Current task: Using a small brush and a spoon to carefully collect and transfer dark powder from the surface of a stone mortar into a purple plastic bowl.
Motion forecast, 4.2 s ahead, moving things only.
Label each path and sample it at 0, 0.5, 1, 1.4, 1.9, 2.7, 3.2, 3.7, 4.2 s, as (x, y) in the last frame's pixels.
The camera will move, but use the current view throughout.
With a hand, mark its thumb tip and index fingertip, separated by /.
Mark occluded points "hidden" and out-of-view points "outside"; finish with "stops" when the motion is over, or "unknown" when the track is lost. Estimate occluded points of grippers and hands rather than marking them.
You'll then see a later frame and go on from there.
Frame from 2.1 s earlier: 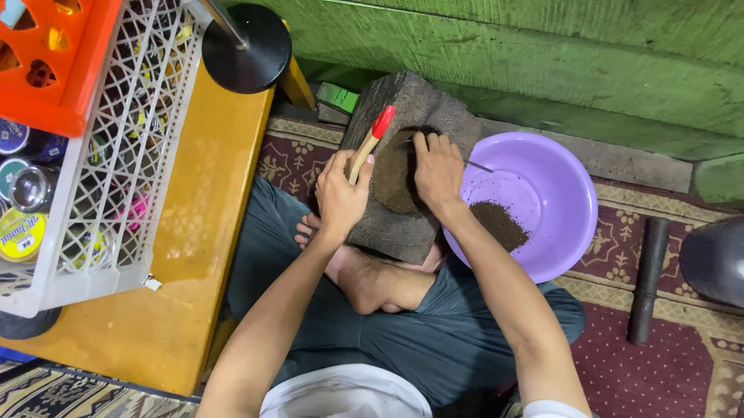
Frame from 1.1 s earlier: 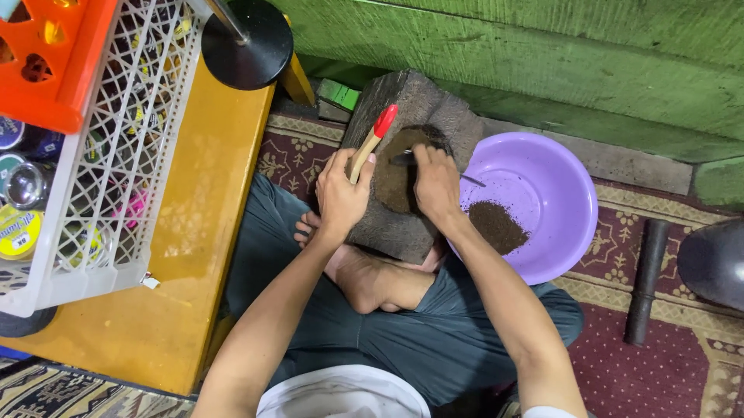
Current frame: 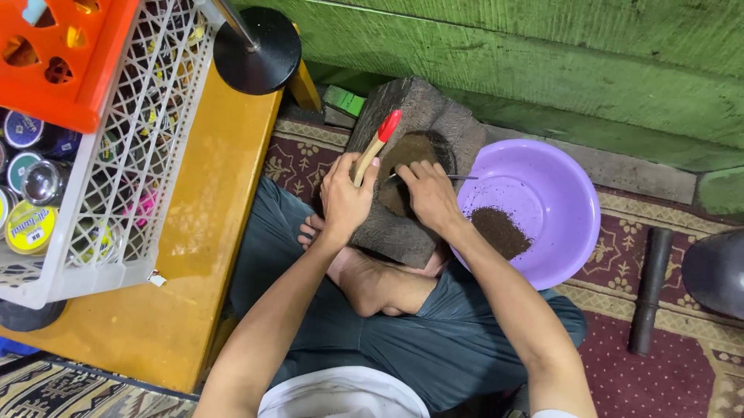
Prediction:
wooden paintbrush with red tip: (371, 152) (373, 151) (370, 150) (372, 151) (363, 156) (441, 202) (468, 202) (467, 216) (430, 197)
metal spoon: (432, 176) (449, 173) (450, 165) (453, 185) (438, 205) (507, 217) (540, 243) (526, 232) (457, 249)
left hand: (377, 162)/(363, 161) (377, 163)/(363, 161) (377, 161)/(361, 159) (374, 162)/(362, 160) (365, 177)/(354, 157) (435, 221)/(438, 208) (458, 219)/(463, 204) (458, 220)/(469, 204) (437, 210)/(431, 213)
right hand: (409, 179)/(402, 177) (428, 175)/(417, 169) (433, 159)/(422, 154) (428, 189)/(419, 189) (428, 217)/(412, 190) (499, 216)/(490, 213) (541, 245)/(536, 234) (499, 240)/(528, 226) (422, 241)/(448, 215)

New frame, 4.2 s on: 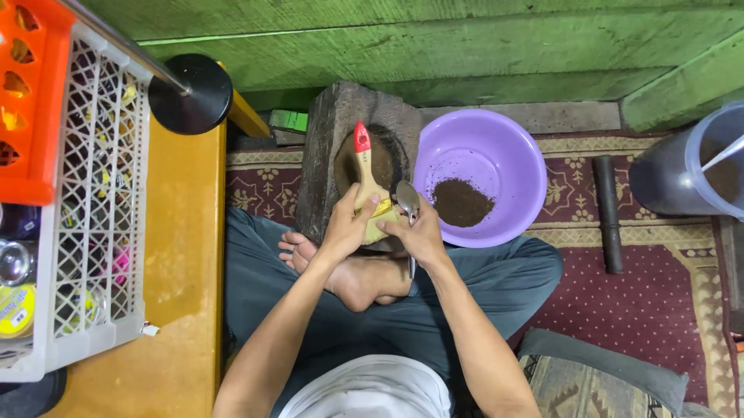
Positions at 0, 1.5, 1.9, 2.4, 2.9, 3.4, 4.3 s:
wooden paintbrush with red tip: (369, 183) (309, 158) (310, 157) (311, 156) (320, 137) (328, 111) (326, 107)
metal spoon: (410, 223) (387, 179) (373, 170) (387, 148) (390, 163) (398, 172) (406, 191)
left hand: (377, 193)/(375, 198) (313, 166)/(306, 152) (314, 167)/(306, 152) (314, 167)/(306, 151) (323, 145)/(315, 129) (329, 131)/(317, 117) (337, 140)/(314, 116)
right hand: (377, 225)/(394, 195) (378, 183)/(368, 173) (360, 174)/(352, 161) (369, 152)/(365, 138) (370, 163)/(372, 159) (376, 168)/(371, 169) (385, 181)/(391, 180)

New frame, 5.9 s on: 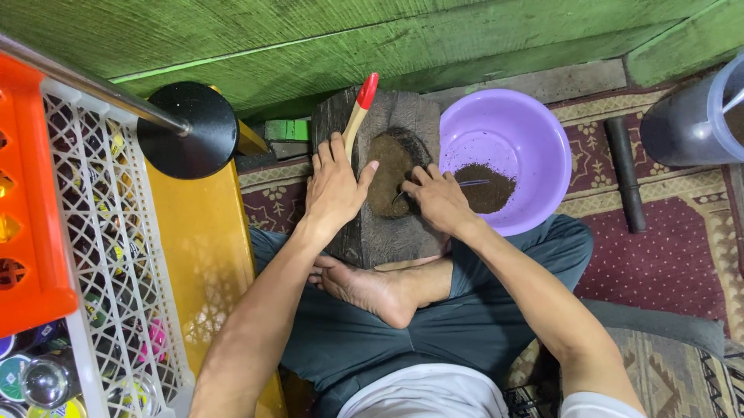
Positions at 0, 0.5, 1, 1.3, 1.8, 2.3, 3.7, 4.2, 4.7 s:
wooden paintbrush with red tip: (353, 124) (353, 123) (348, 127) (349, 129) (437, 201) (448, 182) (310, 147) (325, 140) (338, 140)
metal spoon: (439, 188) (433, 201) (419, 201) (419, 207) (485, 216) (524, 192) (408, 163) (403, 181) (395, 177)
left hand: (372, 162)/(337, 137) (368, 153)/(336, 136) (346, 153)/(336, 139) (357, 151)/(357, 136) (425, 231)/(436, 204) (443, 195)/(460, 169) (333, 154)/(318, 133) (336, 150)/(323, 134) (357, 154)/(332, 134)
right hand: (411, 193)/(406, 192) (407, 207)/(400, 197) (392, 202)/(387, 189) (393, 211)/(401, 212) (467, 212)/(461, 213) (521, 194)/(519, 185) (398, 154)/(396, 144) (397, 194)/(379, 177) (383, 149)/(388, 157)

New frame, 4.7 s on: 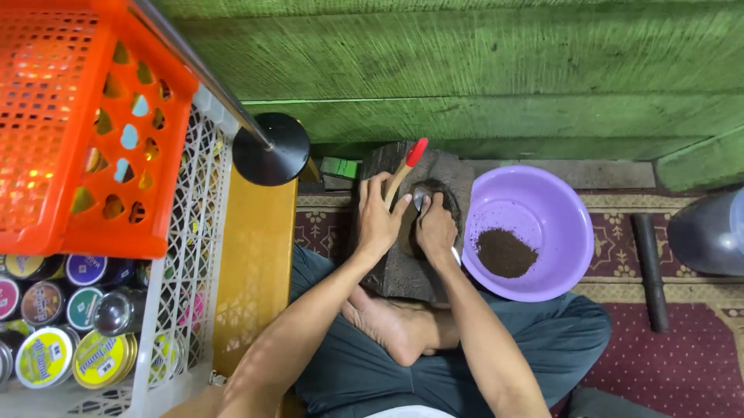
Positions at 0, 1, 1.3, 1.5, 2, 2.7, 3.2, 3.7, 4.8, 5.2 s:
wooden paintbrush with red tip: (395, 182) (397, 170) (401, 171) (400, 169) (403, 165) (406, 167) stops
metal spoon: (434, 226) (437, 222) (422, 247) (430, 241) (434, 225) (445, 219) (425, 241) (443, 224) (424, 238) (449, 223)
left hand: (408, 197)/(391, 176) (415, 195)/(394, 171) (416, 193)/(396, 170) (416, 195)/(396, 169) (413, 184)/(398, 167) (414, 183)/(400, 169) stops
right hand: (428, 199)/(431, 208) (430, 199)/(431, 205) (407, 223)/(412, 229) (419, 221)/(422, 227) (429, 207)/(431, 211) (441, 202)/(443, 207) (413, 217)/(416, 226) (440, 207)/(441, 213) (418, 217)/(419, 226) (446, 207)/(449, 211)

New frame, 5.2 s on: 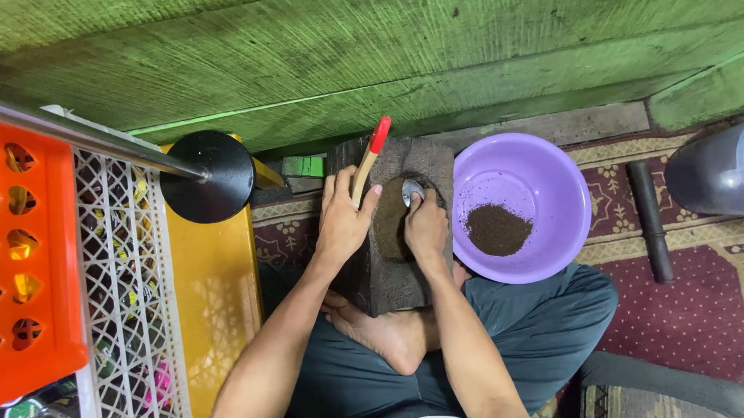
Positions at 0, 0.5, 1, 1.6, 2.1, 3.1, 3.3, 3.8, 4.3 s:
metal spoon: (423, 214) (413, 220) (397, 233) (419, 233) (428, 226) (428, 228) (418, 255) (427, 222) (410, 247)
right hand: (417, 197)/(421, 199) (405, 200)/(409, 203) (388, 206)/(393, 213) (414, 213)/(416, 217) (424, 210)/(430, 211) (423, 211)/(432, 207) (412, 237)/(416, 237) (420, 204)/(427, 206) (398, 226)/(406, 233)

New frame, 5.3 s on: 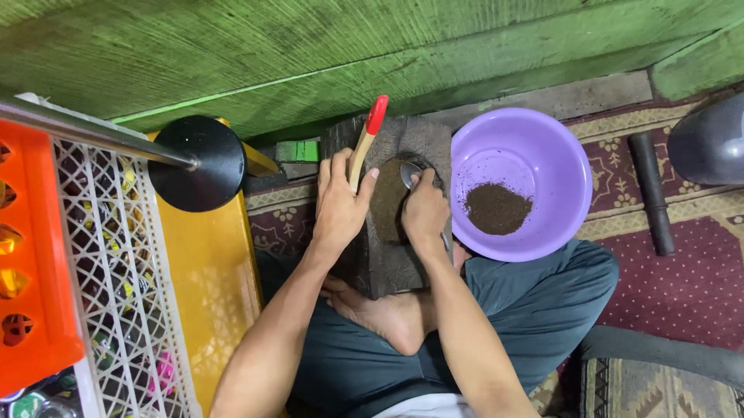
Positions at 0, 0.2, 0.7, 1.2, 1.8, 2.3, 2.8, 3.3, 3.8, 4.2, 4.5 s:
metal spoon: (422, 199) (420, 200) (413, 218) (404, 226) (419, 191) (399, 231) (420, 194) (396, 220) (405, 201) (405, 202) (421, 200)
right hand: (416, 179)/(422, 184) (414, 180)/(419, 186) (406, 194)/(409, 201) (395, 200)/(400, 210) (414, 169)/(417, 178) (387, 212)/(392, 220) (414, 175)/(418, 183) (381, 194)/(386, 202) (398, 183)/(404, 186) (397, 182)/(400, 190) (414, 181)/(418, 186)

